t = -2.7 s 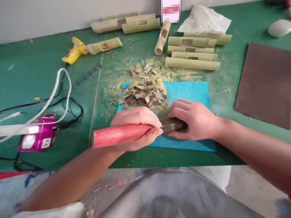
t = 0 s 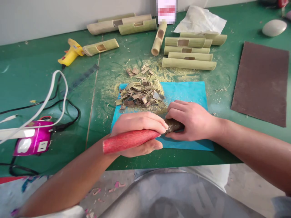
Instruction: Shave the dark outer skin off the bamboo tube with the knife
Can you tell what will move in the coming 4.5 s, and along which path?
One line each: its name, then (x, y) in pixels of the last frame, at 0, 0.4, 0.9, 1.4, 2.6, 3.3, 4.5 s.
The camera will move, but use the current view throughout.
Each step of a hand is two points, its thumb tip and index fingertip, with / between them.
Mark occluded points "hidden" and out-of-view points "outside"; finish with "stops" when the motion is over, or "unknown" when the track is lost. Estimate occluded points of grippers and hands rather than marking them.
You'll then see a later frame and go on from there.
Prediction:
red-handled carving knife: (135, 139) (137, 138) (127, 140) (136, 138) (134, 143) (122, 155) (118, 145)
left hand: (167, 148)/(166, 135) (168, 143)/(167, 134) (160, 132)/(163, 134) (168, 143)/(166, 133) (168, 143)/(166, 135) (154, 138)/(158, 144) (153, 133)/(157, 137)

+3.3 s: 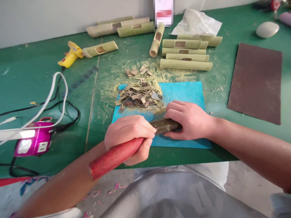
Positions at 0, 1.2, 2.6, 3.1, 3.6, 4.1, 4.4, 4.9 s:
red-handled carving knife: (121, 153) (117, 143) (116, 141) (119, 141) (109, 142) (110, 141) (112, 130) (115, 133)
left hand: (152, 136)/(156, 141) (151, 132)/(155, 135) (149, 128)/(151, 135) (151, 129)/(153, 134) (144, 127)/(146, 135) (145, 126)/(146, 135) (145, 118)/(146, 113) (154, 127)/(142, 101)
right hand: (164, 132)/(168, 124) (164, 132)/(168, 123) (164, 131)/(168, 122) (164, 131)/(168, 122) (164, 132)/(169, 123) (164, 132)/(168, 123) (163, 130)/(163, 114) (137, 128)/(134, 121)

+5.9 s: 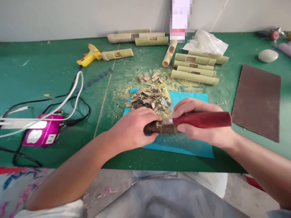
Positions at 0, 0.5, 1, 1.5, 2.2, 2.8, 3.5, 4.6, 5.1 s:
red-handled carving knife: (198, 120) (194, 124) (194, 126) (200, 130) (195, 127) (201, 132) (194, 128) (205, 134) (194, 127)
right hand: (176, 128)/(178, 121) (177, 134)/(173, 128) (172, 140)/(170, 131) (176, 130)/(177, 133) (173, 134)/(172, 130) (177, 130)/(175, 132) (172, 132)/(171, 131) (179, 131)/(177, 134) (172, 133)/(172, 130)

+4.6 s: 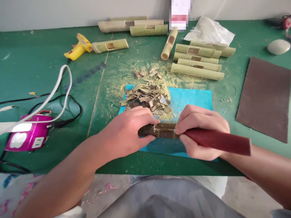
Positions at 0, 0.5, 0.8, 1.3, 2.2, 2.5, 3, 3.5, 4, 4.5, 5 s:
red-handled carving knife: (212, 139) (199, 131) (199, 130) (197, 130) (209, 134) (198, 132) (220, 136) (199, 132) (199, 131) (218, 133) (199, 132)
right hand: (180, 134)/(178, 139) (173, 137)/(172, 134) (172, 137)/(172, 134) (172, 135)/(172, 133) (180, 134)/(180, 135) (172, 139)/(170, 133) (185, 130)/(184, 137) (173, 136)/(172, 133) (173, 138)/(171, 134) (185, 130)/(184, 137) (174, 137)/(173, 134)

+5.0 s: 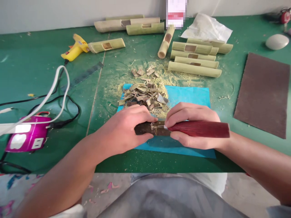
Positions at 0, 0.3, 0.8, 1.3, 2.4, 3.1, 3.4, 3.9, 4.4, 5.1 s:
red-handled carving knife: (195, 129) (198, 130) (198, 125) (199, 129) (198, 127) (201, 127) (194, 127) (193, 127) (193, 127) (215, 128)
right hand: (170, 135)/(169, 132) (171, 130)/(169, 133) (171, 131)/(172, 131) (173, 128)/(170, 133) (171, 130)/(170, 132) (173, 129)/(172, 130) (169, 134)/(169, 132) (168, 134)/(167, 131) (169, 134)/(167, 131) (181, 127)/(181, 134)

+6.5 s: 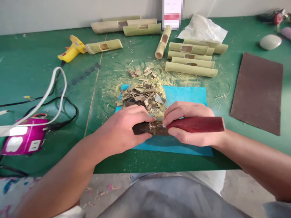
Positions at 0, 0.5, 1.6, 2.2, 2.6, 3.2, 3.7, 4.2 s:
red-handled carving knife: (192, 125) (208, 130) (205, 127) (193, 125) (204, 130) (191, 126) (209, 126) (190, 124)
right hand: (167, 131)/(167, 131) (179, 127)/(178, 134) (176, 125)/(175, 130) (167, 131)/(166, 131) (175, 127)/(176, 135) (166, 134)/(166, 131) (178, 125)/(180, 132) (164, 133)/(168, 129)

